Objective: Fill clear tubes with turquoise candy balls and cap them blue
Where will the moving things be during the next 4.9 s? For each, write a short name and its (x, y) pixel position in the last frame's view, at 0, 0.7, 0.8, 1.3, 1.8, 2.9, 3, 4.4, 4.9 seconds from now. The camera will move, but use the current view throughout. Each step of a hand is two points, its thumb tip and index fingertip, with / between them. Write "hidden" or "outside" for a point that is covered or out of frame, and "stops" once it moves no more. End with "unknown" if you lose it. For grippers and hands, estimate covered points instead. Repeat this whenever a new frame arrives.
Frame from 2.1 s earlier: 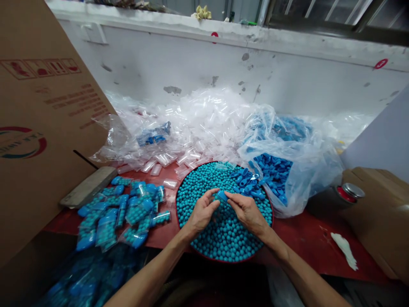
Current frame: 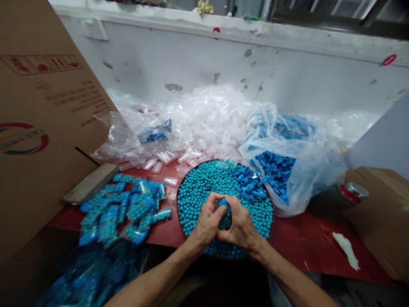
clear tube of turquoise candy: (224, 218) (170, 210) (163, 208) stops
blue tube cap: (224, 204) (174, 200) (167, 200) stops
clear tube of turquoise candy: hidden hidden hidden (218, 196) (215, 199) (218, 199) (218, 199) (224, 211) (158, 197)
blue tube cap: hidden hidden hidden hidden (242, 183) (221, 189) (221, 190) (222, 197) (164, 189)
left hand: (227, 208)/(226, 202) (178, 198)/(178, 189) (205, 200)/(206, 193) (226, 202)/(225, 197) (220, 199)/(220, 200) (222, 195)/(221, 186) (222, 196)/(221, 184) (228, 200)/(226, 196) (167, 192)/(168, 184)
right hand: (216, 226)/(222, 198) (244, 189)/(240, 187) (240, 187)/(238, 186) (250, 187)/(239, 182) (240, 192)/(238, 191) (230, 191)/(223, 188) (228, 192)/(222, 189) (214, 220)/(221, 192) (227, 212)/(224, 198)

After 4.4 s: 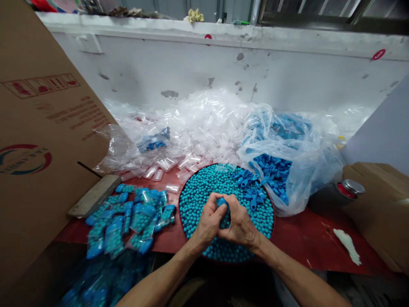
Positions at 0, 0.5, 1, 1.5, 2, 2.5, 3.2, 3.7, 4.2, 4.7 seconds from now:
clear tube of turquoise candy: (224, 217) (161, 206) (165, 211) stops
blue tube cap: (222, 203) (166, 198) (170, 204) stops
clear tube of turquoise candy: hidden hidden (214, 197) (221, 197) (221, 199) (217, 202) (220, 203) (222, 211) (217, 215) (221, 216)
blue tube cap: hidden hidden hidden (245, 198) (229, 197) (221, 194) (225, 195) (224, 202) (217, 203) (221, 204)
left hand: (228, 206)/(226, 202) (169, 200)/(170, 192) (219, 199)/(217, 193) (224, 203)/(222, 197) (222, 201)/(224, 198) (222, 197)/(221, 190) (224, 203)/(221, 190) (227, 208)/(227, 195) (222, 204)/(222, 199) (224, 211)/(223, 194)
right hand: (216, 226)/(221, 198) (228, 217)/(225, 203) (260, 193)/(258, 194) (246, 202)/(244, 204) (233, 202)/(227, 194) (229, 202)/(222, 190) (233, 202)/(225, 190) (233, 206)/(224, 197) (231, 215)/(222, 204) (223, 219)/(221, 198)

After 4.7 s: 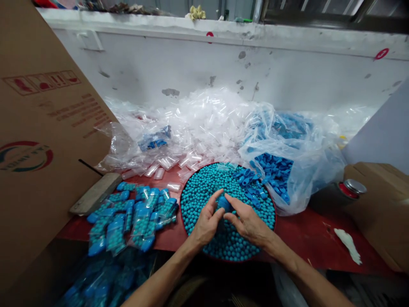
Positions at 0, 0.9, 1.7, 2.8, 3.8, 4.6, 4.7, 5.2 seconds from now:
clear tube of turquoise candy: (223, 214) (182, 208) (172, 206) stops
blue tube cap: (223, 202) (186, 198) (177, 197) stops
clear tube of turquoise candy: hidden hidden (219, 192) (220, 197) (219, 204) (221, 215) (222, 214) (219, 220)
blue tube cap: hidden hidden hidden (239, 198) (223, 197) (222, 205) (224, 203) (220, 210)
left hand: (226, 209)/(225, 192) (188, 201)/(189, 195) (224, 197)/(219, 188) (223, 198)/(226, 193) (223, 203)/(224, 197) (225, 209)/(226, 196) (226, 209)/(226, 196) (224, 213)/(225, 205)
right hand: (225, 216)/(223, 196) (216, 229)/(216, 203) (246, 199)/(247, 200) (248, 204)/(235, 200) (233, 202)/(225, 194) (231, 210)/(223, 204) (234, 209)/(226, 202) (232, 220)/(224, 212)

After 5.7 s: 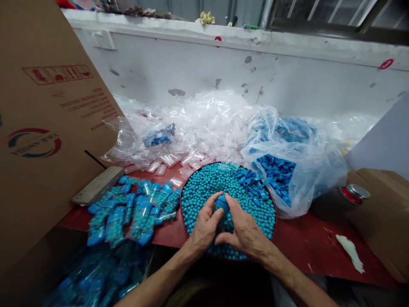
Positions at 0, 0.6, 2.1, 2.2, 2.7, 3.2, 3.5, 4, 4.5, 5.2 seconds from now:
clear tube of turquoise candy: (222, 216) (224, 223) (167, 195) stops
blue tube cap: (222, 203) (222, 209) (170, 185) stops
clear tube of turquoise candy: hidden hidden (221, 191) (221, 189) (219, 192) (221, 195) (222, 199) (221, 206) (225, 205) (226, 217)
blue tube cap: hidden hidden hidden (244, 187) (239, 192) (229, 189) (226, 190) (223, 196) (227, 196) (225, 204)
left hand: (225, 209)/(224, 194) (227, 212)/(228, 206) (224, 192)/(224, 189) (224, 192)/(225, 188) (224, 193)/(225, 191) (225, 196)/(226, 192) (228, 196)/(226, 184) (227, 199)/(226, 191) (229, 203)/(228, 188) (229, 205)/(230, 201)
right hand: (218, 230)/(223, 197) (215, 227)/(225, 203) (241, 195)/(239, 193) (241, 191)/(239, 189) (239, 193)/(233, 191) (235, 192)/(230, 189) (232, 192)/(226, 190) (233, 203)/(226, 197) (226, 211)/(227, 189) (218, 222)/(226, 197)

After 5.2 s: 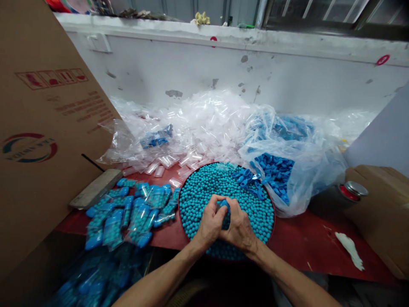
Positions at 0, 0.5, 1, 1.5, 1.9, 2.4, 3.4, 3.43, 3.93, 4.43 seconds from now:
clear tube of turquoise candy: (225, 218) (158, 197) (161, 199) hidden hidden hidden hidden hidden hidden hidden
blue tube cap: (224, 205) (164, 189) (166, 189) hidden hidden hidden hidden hidden hidden hidden
bunch of capped candy tubes: (129, 214) (129, 214) (129, 214) (129, 214) (128, 211) (114, 224) (117, 241) (113, 244) outside hidden
blue-capped candy tube: (127, 182) (127, 182) (127, 182) (127, 182) (127, 182) (127, 182) (127, 182) (127, 182) (106, 208) hidden
left hand: (227, 207)/(228, 202) (166, 192)/(164, 182) (211, 220)/(210, 202) (188, 196)/(193, 185) (172, 206)/(180, 199) (112, 260)/(126, 245) (99, 246)/(108, 228) (92, 253)/(103, 234) outside (143, 264)/(149, 248)
right hand: (217, 224)/(224, 198) (223, 237)/(218, 214) (220, 238)/(214, 230) (231, 208)/(222, 199) (234, 208)/(228, 199) (181, 246)/(167, 236) (124, 263)/(112, 240) (119, 269)/(106, 247) (115, 220)/(108, 211) (86, 267)/(76, 267)

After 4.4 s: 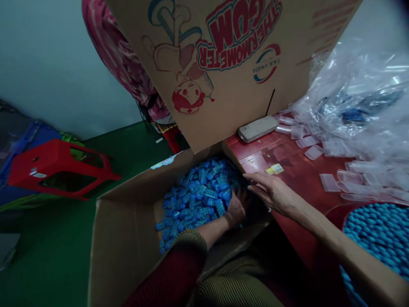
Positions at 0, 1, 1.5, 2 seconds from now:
left hand: (246, 200)/(253, 194) (223, 175)/(222, 168) (217, 213)/(221, 201) unknown
right hand: (251, 186)/(242, 177) (350, 283)/(337, 250) unknown

